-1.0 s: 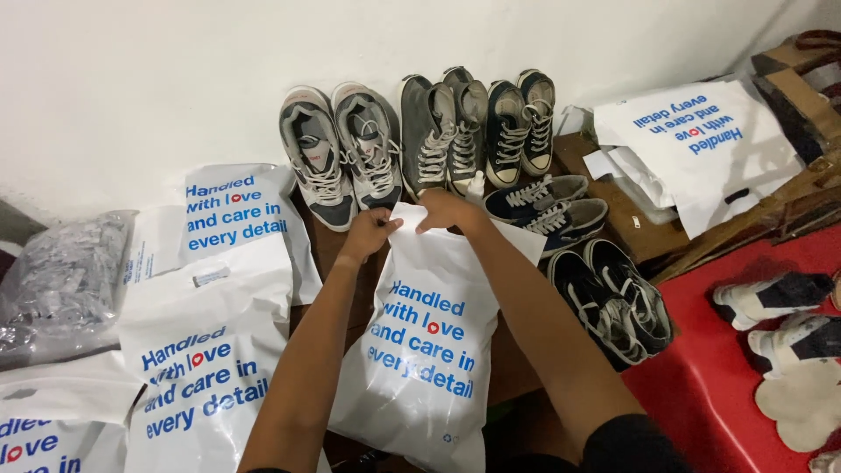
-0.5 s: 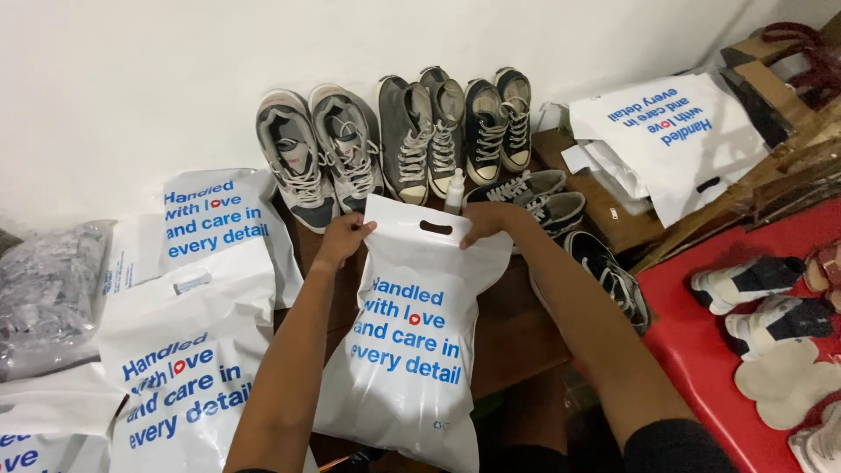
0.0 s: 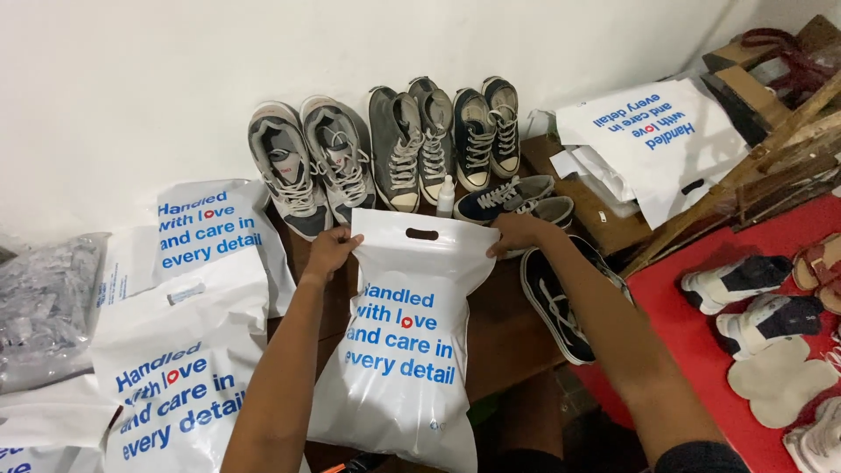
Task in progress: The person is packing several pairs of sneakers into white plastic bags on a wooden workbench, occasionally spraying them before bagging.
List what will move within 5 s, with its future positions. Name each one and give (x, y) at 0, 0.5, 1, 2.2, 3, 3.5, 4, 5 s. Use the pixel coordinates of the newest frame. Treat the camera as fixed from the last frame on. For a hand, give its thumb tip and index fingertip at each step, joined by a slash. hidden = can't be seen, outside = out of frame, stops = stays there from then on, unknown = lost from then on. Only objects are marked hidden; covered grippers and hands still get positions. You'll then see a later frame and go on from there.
filled white plastic bag with blue lettering: (401, 331) (392, 329) (385, 326) (425, 327) (440, 328) (440, 328) (443, 325) (578, 308)
pair of black sneakers with white stripes: (568, 300) (568, 300) (568, 300) (579, 318) (310, 360) (316, 365) (326, 362) (326, 362)
left hand: (359, 234)/(355, 240) (320, 241)/(314, 244) (332, 275)/(296, 262) (416, 340)/(374, 303) (203, 410)/(182, 385) (285, 409)/(262, 379) (433, 458)/outside (528, 378)/(494, 332)
right hand: (484, 255)/(489, 252) (466, 228)/(465, 229) (470, 314)/(477, 290) (613, 329)/(618, 328) (326, 381)/(329, 366) (355, 351)/(354, 343) (456, 231)/(458, 245) (685, 329)/(679, 322)

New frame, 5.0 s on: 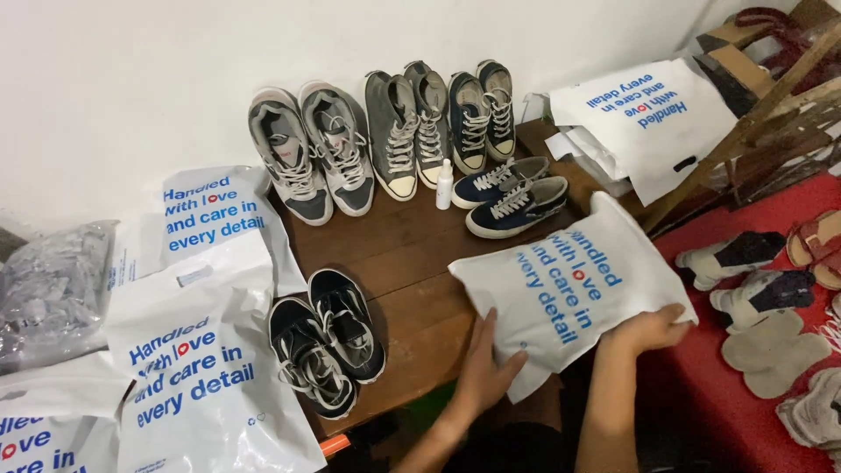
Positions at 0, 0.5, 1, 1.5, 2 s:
filled white plastic bag with blue lettering: (572, 285) (577, 271) (566, 268) stops
pair of black sneakers with white stripes: (327, 339) (327, 339) (326, 338) (341, 334) (373, 316)
left hand: (523, 353)/(491, 310) (521, 336)/(494, 292) (330, 405)/(293, 390) (342, 384)/(306, 357) (370, 356)/(335, 327)
right hand: (677, 305)/(672, 299) (677, 285)/(675, 291) (413, 353)/(411, 327) (369, 378)/(375, 371) (398, 359)/(406, 350)

